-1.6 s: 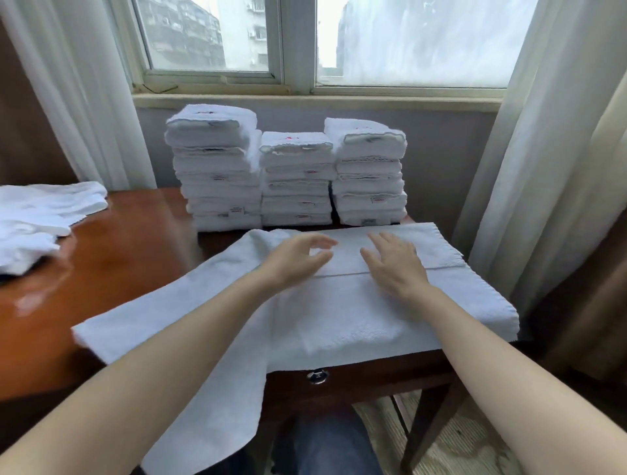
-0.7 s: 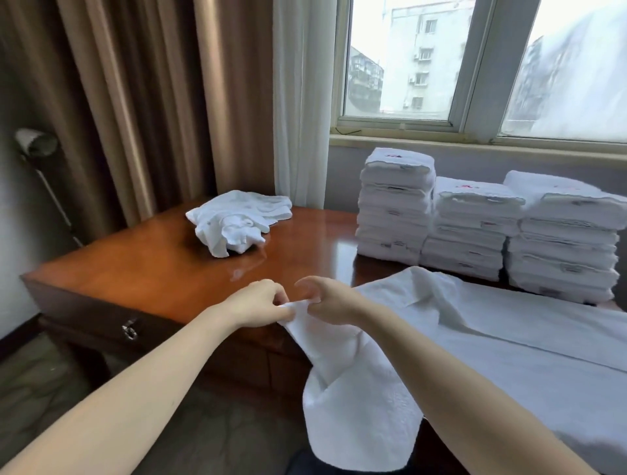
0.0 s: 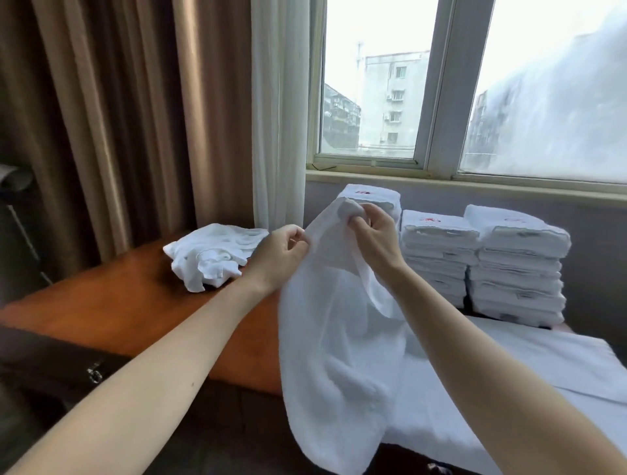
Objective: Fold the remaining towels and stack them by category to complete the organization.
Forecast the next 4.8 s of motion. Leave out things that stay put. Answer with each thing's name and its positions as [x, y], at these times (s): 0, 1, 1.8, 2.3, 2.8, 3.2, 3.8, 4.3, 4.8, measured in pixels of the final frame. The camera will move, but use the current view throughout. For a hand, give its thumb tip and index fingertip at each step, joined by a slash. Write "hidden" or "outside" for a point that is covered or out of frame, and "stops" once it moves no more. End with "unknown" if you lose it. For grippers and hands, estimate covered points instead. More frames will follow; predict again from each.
white towel with blue flower logo: [392, 357] [341, 359] [355, 368] [372, 380] [367, 368] [370, 367] [385, 369] [399, 356] [397, 327]
left hand: [307, 238]/[311, 249] [266, 310]/[266, 294] [228, 277]/[244, 284] [325, 311]/[323, 294] [319, 308]/[312, 290] [303, 321]/[311, 310] [268, 412]/[265, 373] [244, 342]/[248, 339] [278, 273]/[280, 277]
right hand: [355, 220]/[347, 222] [291, 295]/[282, 291] [270, 306]/[274, 308] [350, 316]/[354, 299] [338, 310]/[345, 295] [344, 316]/[342, 301] [325, 409]/[330, 381] [362, 358]/[360, 359] [379, 288]/[375, 293]

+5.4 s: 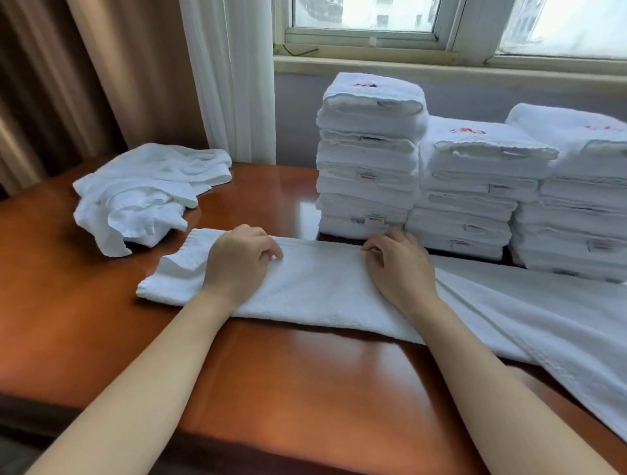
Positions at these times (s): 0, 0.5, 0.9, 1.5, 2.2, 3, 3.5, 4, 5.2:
white towel with blue flower logo: [382, 292] [389, 309] [402, 316] [373, 319] [413, 328] [434, 313] [430, 314] [392, 323] [380, 321]
left hand: [257, 251]/[273, 257] [245, 265]/[252, 262] [255, 265]/[244, 242] [470, 334]/[485, 309] [602, 337]/[574, 336] [575, 288]/[546, 294] [574, 294]/[583, 289] [362, 278]/[365, 272] [188, 277]/[165, 277]
right hand: [376, 250]/[369, 247] [375, 265]/[365, 261] [378, 274]/[363, 264] [526, 354]/[511, 329] outside outside outside [405, 299]/[401, 267] [241, 294]/[246, 265]

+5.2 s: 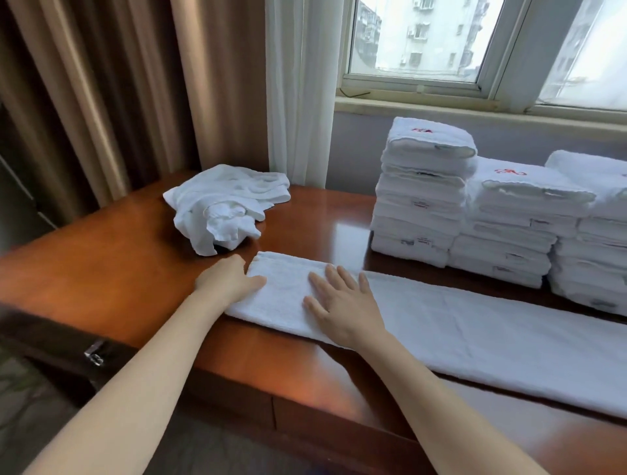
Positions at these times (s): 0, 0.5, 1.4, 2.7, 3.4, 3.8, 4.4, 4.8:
white towel with blue flower logo: [431, 328] [454, 329] [536, 351] [454, 333] [424, 326] [423, 326] [418, 318] [375, 315]
left hand: [263, 277]/[242, 276] [280, 260]/[273, 251] [463, 281]/[461, 271] [372, 288]/[360, 262] [548, 345]/[537, 313] [561, 360]/[551, 328] [482, 203]/[481, 233] [378, 201]/[392, 233]
right hand: [309, 295]/[311, 272] [313, 291]/[313, 272] [524, 328]/[516, 305] [391, 301]/[401, 278] [591, 346]/[605, 331] [586, 350]/[605, 346] [487, 227]/[488, 210] [404, 201]/[384, 210]

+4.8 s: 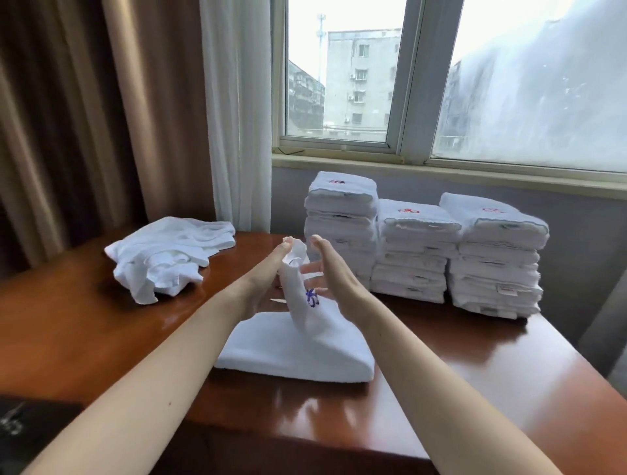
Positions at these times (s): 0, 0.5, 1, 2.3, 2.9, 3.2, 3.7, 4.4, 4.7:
white towel with blue flower logo: [299, 338] [290, 331] [293, 337] [324, 368] [367, 376] [370, 380] [380, 370] [434, 218] [450, 158]
left hand: [292, 239]/[310, 266] [257, 296]/[257, 286] [292, 301]/[305, 290] [315, 343]/[278, 328] [321, 365]/[328, 327] [326, 371]/[332, 323] [334, 363]/[341, 310] [370, 235]/[391, 171] [393, 182]/[409, 128]
right hand: [312, 238]/[300, 246] [301, 286]/[291, 272] [307, 317]/[307, 300] [366, 332]/[383, 304] [392, 350]/[401, 316] [406, 364]/[394, 323] [426, 375]/[400, 309] [477, 259]/[478, 184] [488, 194]/[490, 133]

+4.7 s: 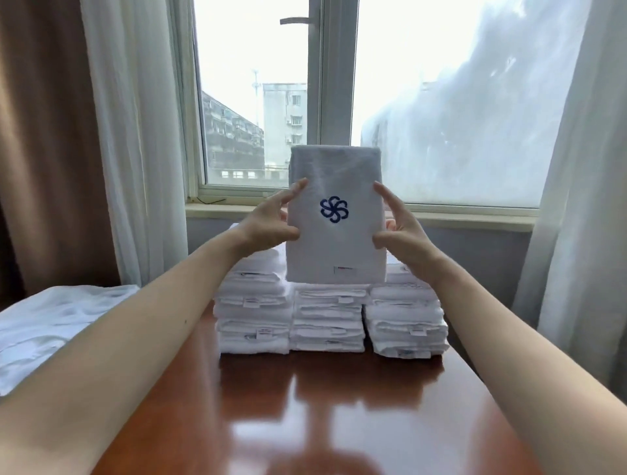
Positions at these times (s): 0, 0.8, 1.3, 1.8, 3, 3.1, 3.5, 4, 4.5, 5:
white towel with blue flower logo: [335, 215] [325, 249] [317, 247] [326, 247] stops
white towel with blue flower logo: [54, 318] [54, 318] [54, 318] [54, 318] [66, 317] [67, 319] [67, 320] [80, 303] [74, 261] [113, 264]
left hand: [291, 238]/[302, 184] [296, 252]/[305, 259] [295, 247]/[300, 233] [136, 317]/[150, 292] [60, 325]/[73, 317] [55, 329]/[74, 321] [56, 328]/[72, 316] [24, 289]/[30, 290] outside [9, 153]/outside
right hand: [379, 244]/[373, 187] [357, 249]/[349, 257] [324, 244]/[316, 234] [182, 296]/[172, 288] [113, 319]/[101, 316] [115, 320]/[103, 322] [117, 318]/[114, 315] [103, 274]/[75, 253] [106, 215]/[97, 173] [138, 181]/[134, 117]

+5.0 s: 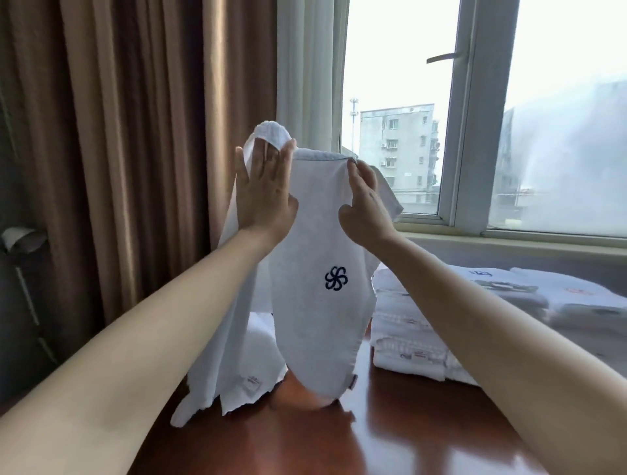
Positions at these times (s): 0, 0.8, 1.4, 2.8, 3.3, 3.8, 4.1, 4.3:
white towel with blue flower logo: [299, 274] [493, 418] outside outside outside outside outside outside
left hand: [280, 192]/[287, 138] [473, 323]/[470, 322] [519, 403]/[535, 405] [570, 407]/[569, 416] [600, 329]/[590, 328] [589, 383]/[584, 383] [597, 457]/[595, 459] [601, 434]/[605, 436]
right hand: [352, 211]/[352, 162] [588, 321]/[568, 325] [579, 444]/[542, 428] outside outside outside outside outside

